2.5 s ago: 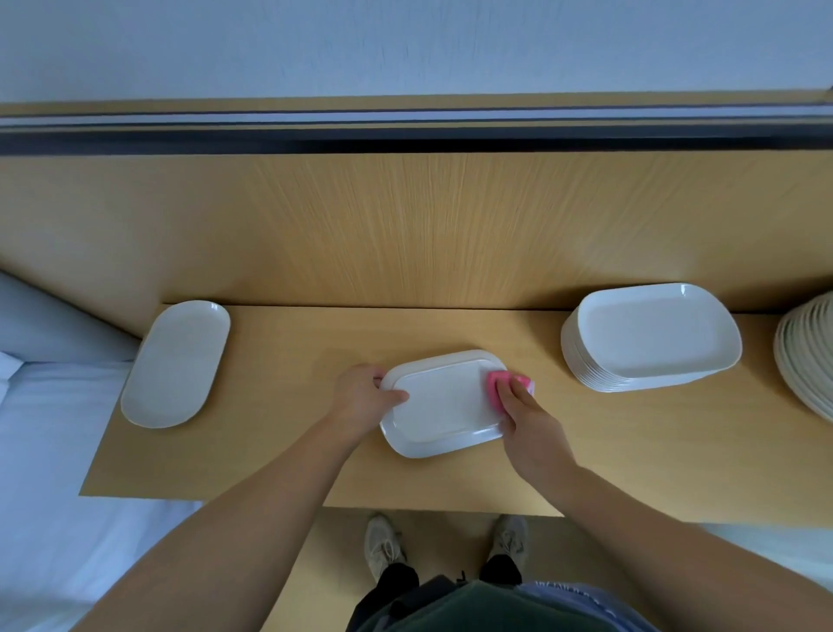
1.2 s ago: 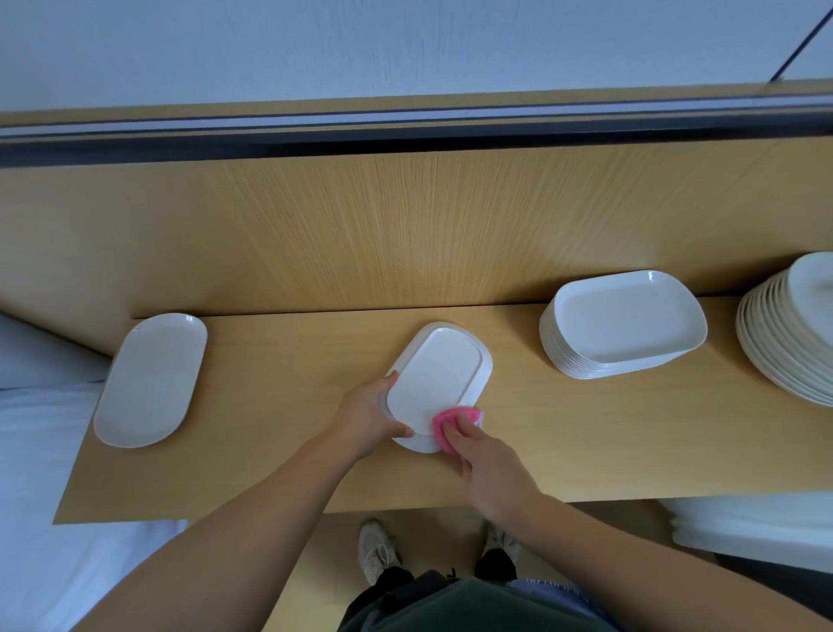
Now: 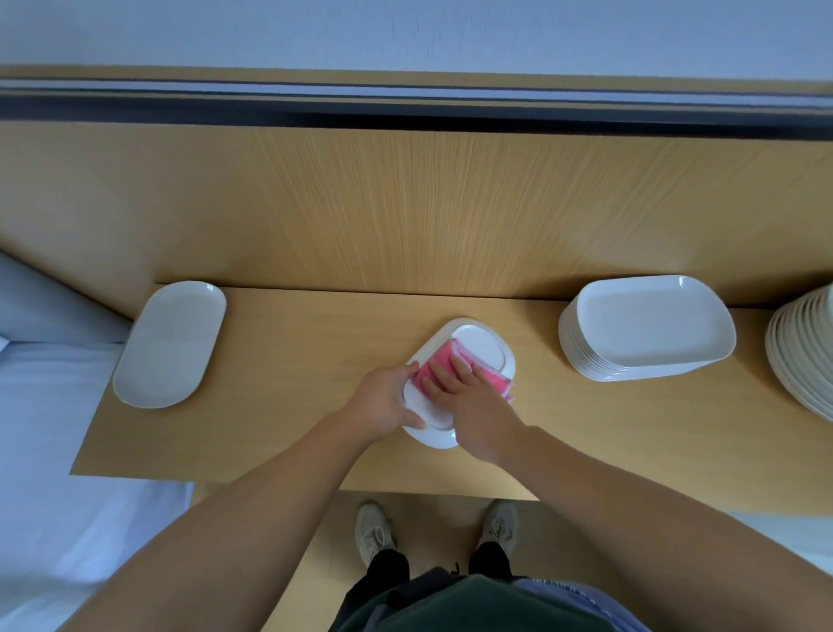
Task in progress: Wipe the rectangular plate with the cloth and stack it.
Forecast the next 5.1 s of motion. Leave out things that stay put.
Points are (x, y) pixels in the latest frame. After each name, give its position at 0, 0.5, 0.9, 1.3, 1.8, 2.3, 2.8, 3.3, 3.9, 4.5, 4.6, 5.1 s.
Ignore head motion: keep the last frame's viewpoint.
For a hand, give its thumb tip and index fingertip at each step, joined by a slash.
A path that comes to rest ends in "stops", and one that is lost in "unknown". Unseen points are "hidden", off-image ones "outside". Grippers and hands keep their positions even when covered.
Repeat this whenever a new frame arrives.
pink cloth: (458, 367) (479, 394) (513, 340) (457, 321) (340, 334) (299, 340) (323, 336) (474, 319) (736, 333) (762, 325) (764, 318) (669, 294)
white rectangular plate: (458, 382) (467, 379) (455, 367) (372, 325) (205, 349) (196, 341) (198, 340) (172, 342) stops
white rectangular plate: (655, 321) (655, 321) (655, 321) (655, 321) (655, 321) (655, 321) (655, 321) (655, 321) (655, 321) (630, 319) (631, 319) (540, 339)
left hand: (424, 427)/(415, 364) (436, 423)/(434, 368) (427, 388)/(430, 370) (337, 376)/(339, 366) (160, 409)/(176, 387) (150, 401)/(181, 371) (175, 390)/(194, 377) (351, 326)/(351, 310) (583, 316)/(560, 305) (585, 299)/(576, 300) (588, 295)/(581, 297) (478, 313)/(481, 307)
right hand: (454, 411)/(421, 365) (506, 443)/(466, 425) (540, 369)/(505, 339) (493, 343)/(450, 319) (383, 356)/(335, 338) (340, 361)/(292, 344) (362, 360)/(314, 339) (505, 352)/(463, 320) (755, 372)/(740, 323) (783, 359)/(769, 312) (784, 352)/(767, 308) (698, 328)/(672, 289)

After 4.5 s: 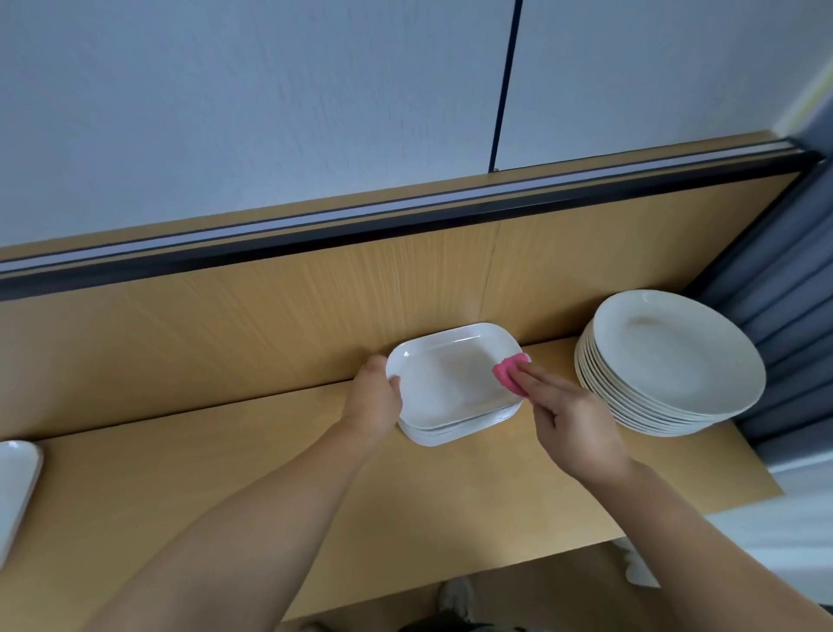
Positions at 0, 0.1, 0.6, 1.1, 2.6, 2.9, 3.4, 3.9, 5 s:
pink cloth: (512, 373) (511, 367) (423, 365) (313, 418) (283, 454) (266, 465) (277, 493) (278, 480) (336, 448)
white rectangular plate: (457, 375) (456, 376) (369, 418) (308, 468) (318, 466) stops
left hand: (392, 374)/(388, 375) (392, 370)/(389, 372) (278, 417)/(288, 408) (208, 468)/(221, 458) (243, 526)/(227, 449) (243, 524)/(226, 449) (239, 524)/(229, 447) (239, 525)/(233, 448) (247, 522)/(254, 500)
right hand: (541, 398)/(506, 363) (539, 391)/(503, 359) (459, 389)/(416, 363) (347, 437)/(301, 417) (249, 518)/(255, 443) (264, 531)/(232, 469) (280, 542)/(242, 506) (316, 490)/(266, 488) (327, 486)/(332, 468)

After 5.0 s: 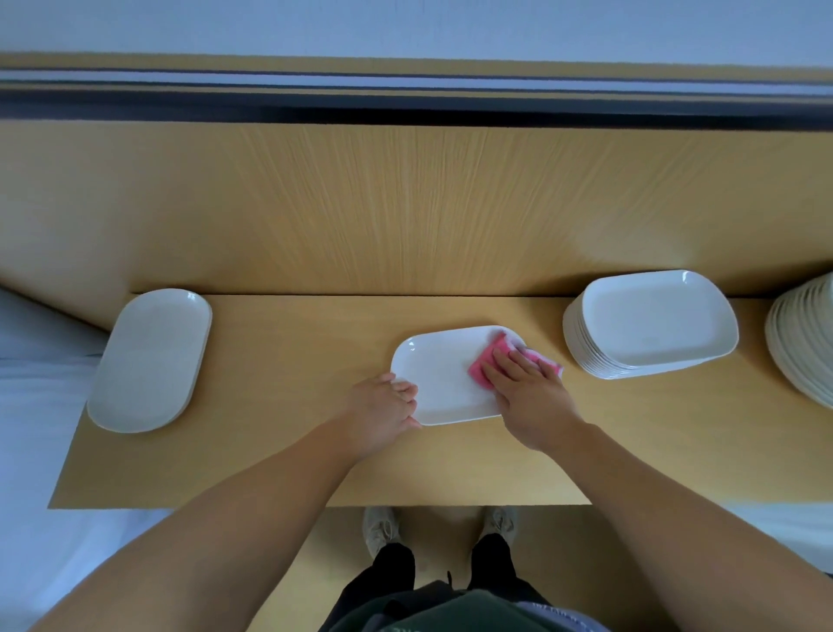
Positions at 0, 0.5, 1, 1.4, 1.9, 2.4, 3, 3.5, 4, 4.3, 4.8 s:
pink cloth: (505, 361) (485, 398) (508, 396) (528, 363) (516, 340) (468, 331) (460, 329) (507, 363) (497, 347) (503, 358) (489, 385)
white rectangular plate: (459, 375) (464, 375) (464, 375) (480, 352) (469, 372) (456, 378) (450, 384) (448, 382) (457, 396) (454, 393) (452, 371)
left hand: (423, 411)/(416, 393) (423, 410)/(420, 390) (409, 415)/(422, 416) (424, 374)/(434, 364) (428, 348)/(433, 347) (418, 364)/(413, 346) (413, 364)/(402, 347) (404, 370)/(393, 353) (427, 439)/(421, 361) (426, 436)/(415, 357) (435, 418)/(408, 344)
right hand: (501, 395)/(490, 379) (508, 454)/(486, 430) (522, 410)/(499, 401) (552, 375)/(527, 361) (544, 353)/(514, 336) (498, 355)/(467, 336) (470, 351)/(425, 327) (517, 388)/(504, 353) (511, 359)/(485, 335) (517, 376)/(488, 356) (494, 412)/(471, 382)

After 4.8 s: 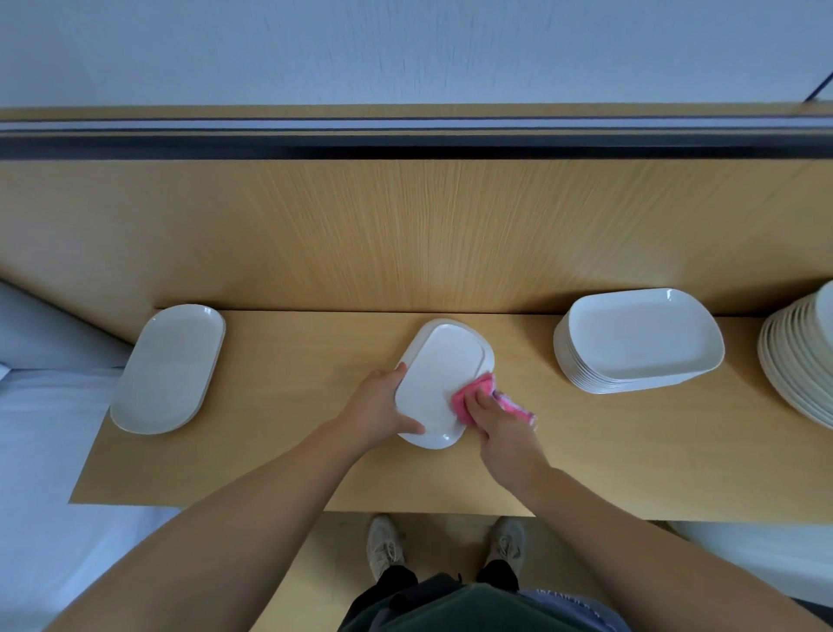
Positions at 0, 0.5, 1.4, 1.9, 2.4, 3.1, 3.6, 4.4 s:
pink cloth: (479, 397) (463, 411) (451, 390) (447, 360) (473, 351) (485, 338) (366, 350) (289, 353)
white rectangular plate: (444, 383) (449, 389) (451, 384) (453, 385) (447, 382) (418, 355) (275, 338) (221, 357)
left hand: (426, 428)/(403, 358) (416, 435)/(409, 359) (413, 429)/(406, 357) (421, 430)/(408, 360) (419, 429)/(406, 358) (408, 405)/(406, 381) (226, 413)/(230, 407) (162, 421)/(179, 412)
right hand: (484, 423)/(462, 394) (484, 488)/(446, 434) (450, 420)/(414, 389) (449, 378)/(423, 353) (481, 374)/(463, 339) (508, 353)/(473, 334) (398, 365)/(360, 347) (315, 372)/(283, 351)

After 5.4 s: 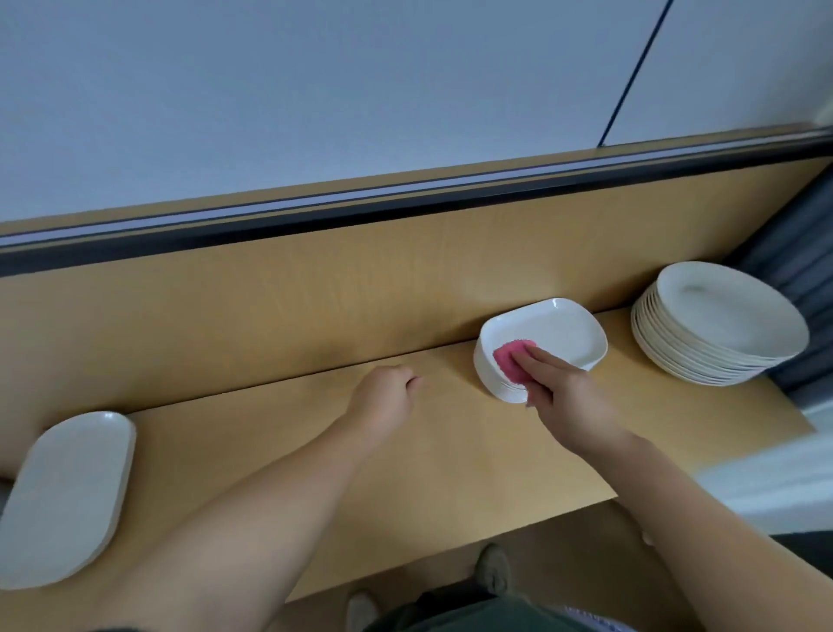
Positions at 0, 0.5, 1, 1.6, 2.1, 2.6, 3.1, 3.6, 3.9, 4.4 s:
pink cloth: (515, 360) (604, 334) (610, 324) (584, 314) (457, 349) (411, 389) (393, 402) (388, 418) (357, 426) (349, 456)
white rectangular plate: (547, 337) (531, 350) (529, 351) (514, 351) (420, 393) (387, 446) (390, 446) stops
left hand: (418, 376)/(406, 393) (500, 343)/(486, 348) (491, 344)/(483, 343) (467, 334)/(463, 335) (348, 386)/(353, 385) (308, 440)/(312, 439) (347, 478)/(317, 421) (340, 491)/(315, 417) stops
right hand: (529, 379)/(505, 355) (621, 352)/(595, 327) (628, 340)/(608, 324) (603, 326)/(580, 317) (482, 364)/(454, 355) (434, 402)/(411, 399) (420, 418)/(392, 409) (377, 449)/(365, 407) (345, 471)/(333, 421) (368, 492)/(319, 469)

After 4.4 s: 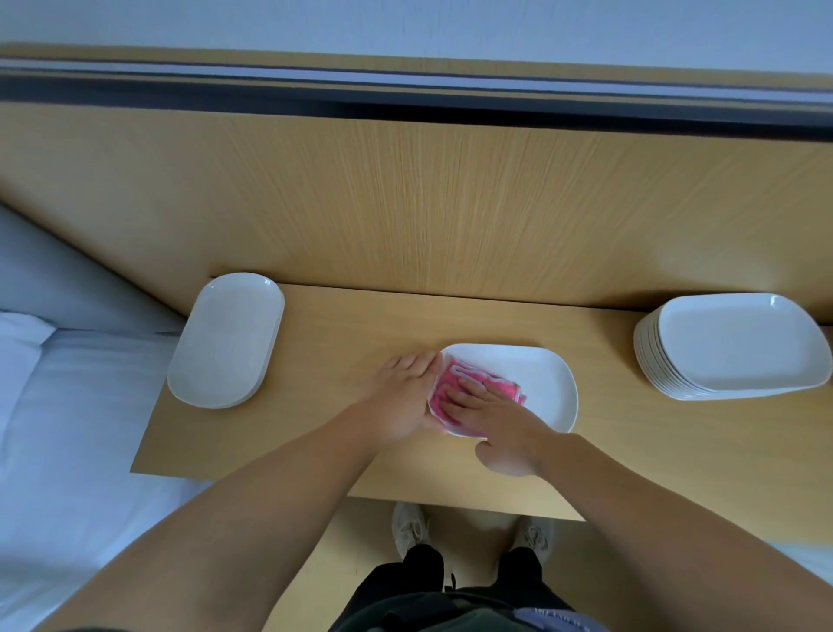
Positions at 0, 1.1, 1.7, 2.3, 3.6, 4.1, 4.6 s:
pink cloth: (469, 391) (503, 368) (545, 392) (551, 404) (564, 330) (495, 329) (522, 337)
white rectangular plate: (504, 391) (502, 390) (499, 389) (499, 389) (507, 371) (498, 374) (494, 379)
left hand: (454, 418)/(442, 341) (456, 423)/(455, 387) (456, 420)/(448, 390) (452, 421)/(459, 395) (474, 337)/(474, 336) (461, 355)/(460, 336) (455, 360)/(447, 339)
right hand: (480, 432)/(435, 393) (496, 399)/(469, 363) (546, 421)/(524, 382) (583, 423)/(540, 400) (590, 352)/(556, 334) (524, 357)/(479, 326) (516, 355)/(510, 321)

